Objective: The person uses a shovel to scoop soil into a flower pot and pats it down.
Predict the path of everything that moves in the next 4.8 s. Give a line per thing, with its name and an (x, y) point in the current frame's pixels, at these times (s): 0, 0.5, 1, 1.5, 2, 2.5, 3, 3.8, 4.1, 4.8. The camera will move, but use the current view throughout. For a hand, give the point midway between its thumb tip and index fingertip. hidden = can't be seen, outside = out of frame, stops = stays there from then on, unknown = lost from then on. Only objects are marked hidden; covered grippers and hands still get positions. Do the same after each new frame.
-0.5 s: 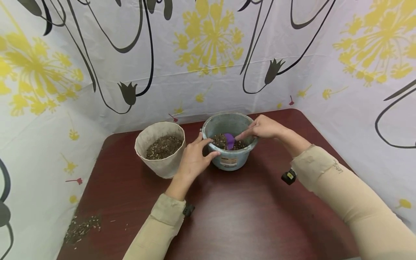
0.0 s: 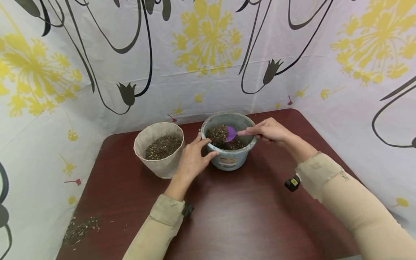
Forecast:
purple shovel with pink handle: (235, 134) (242, 133) (245, 133) (243, 130) (237, 126) (227, 125) (211, 125) (185, 131) (180, 133) (174, 127)
left hand: (219, 146) (219, 146) (219, 146) (217, 143) (206, 141) (194, 144) (182, 147) (162, 153) (160, 153) (158, 156)
right hand: (247, 131) (259, 135) (263, 136) (265, 132) (255, 128) (240, 123) (223, 124) (195, 128) (188, 131) (189, 131)

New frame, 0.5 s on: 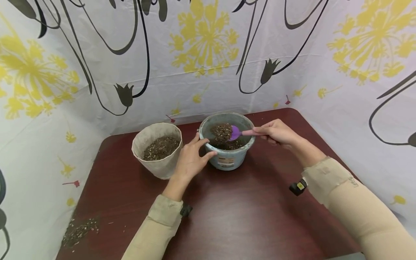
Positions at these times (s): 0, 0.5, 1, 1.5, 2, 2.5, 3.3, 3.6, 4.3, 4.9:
purple shovel with pink handle: (239, 133) (243, 133) (241, 130) (234, 126) (224, 125) (208, 125) (182, 131) (177, 133) (172, 128) (174, 139)
left hand: (217, 146) (217, 146) (215, 143) (204, 141) (192, 144) (180, 148) (160, 153) (158, 154) (156, 157) (152, 160)
right hand: (257, 134) (261, 135) (262, 132) (253, 128) (237, 123) (221, 124) (193, 129) (185, 131) (187, 131) (186, 137)

